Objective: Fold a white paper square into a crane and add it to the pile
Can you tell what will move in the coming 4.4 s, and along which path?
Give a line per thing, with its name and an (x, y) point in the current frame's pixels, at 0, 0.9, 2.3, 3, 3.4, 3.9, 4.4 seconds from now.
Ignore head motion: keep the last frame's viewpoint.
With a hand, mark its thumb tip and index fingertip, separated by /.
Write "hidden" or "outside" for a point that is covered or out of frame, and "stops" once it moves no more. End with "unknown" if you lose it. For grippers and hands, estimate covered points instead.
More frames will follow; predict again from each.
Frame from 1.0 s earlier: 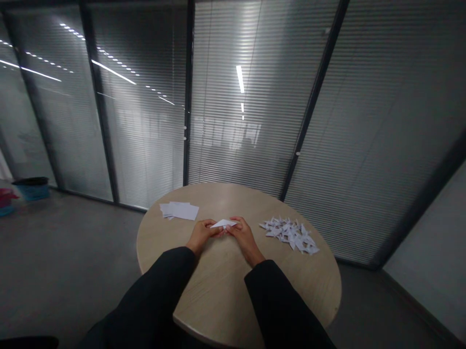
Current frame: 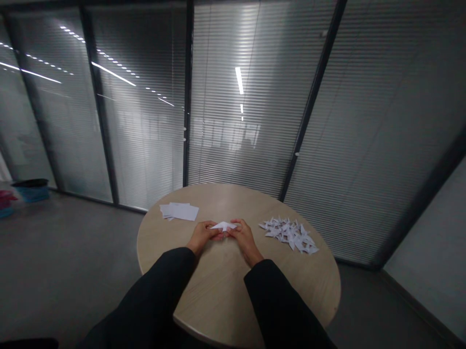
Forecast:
right hand: (227, 228)/(232, 222) (227, 229)/(231, 222) (225, 229)/(224, 228) stops

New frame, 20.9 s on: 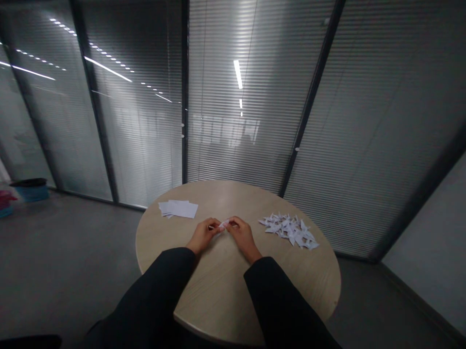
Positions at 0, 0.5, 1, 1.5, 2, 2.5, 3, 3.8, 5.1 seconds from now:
right hand: (225, 223)/(225, 225) (225, 223)/(224, 226) (229, 220)/(228, 223) (223, 225)/(222, 227) (226, 223)/(226, 226) (226, 223)/(227, 226) (227, 221)/(227, 222) (220, 230)/(221, 233) (219, 231)/(221, 236)

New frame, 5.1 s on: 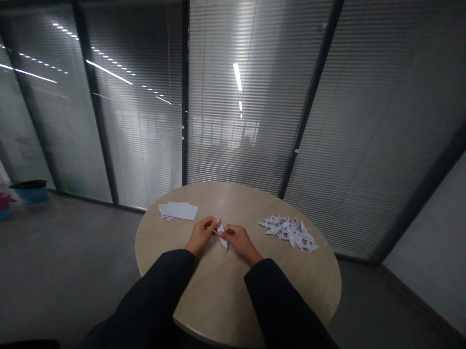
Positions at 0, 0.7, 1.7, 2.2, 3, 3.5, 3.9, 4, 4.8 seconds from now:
white folded paper crane: (222, 236) (220, 238) (217, 239) (218, 239) (220, 238) (221, 236) (219, 231) (217, 231) (214, 229)

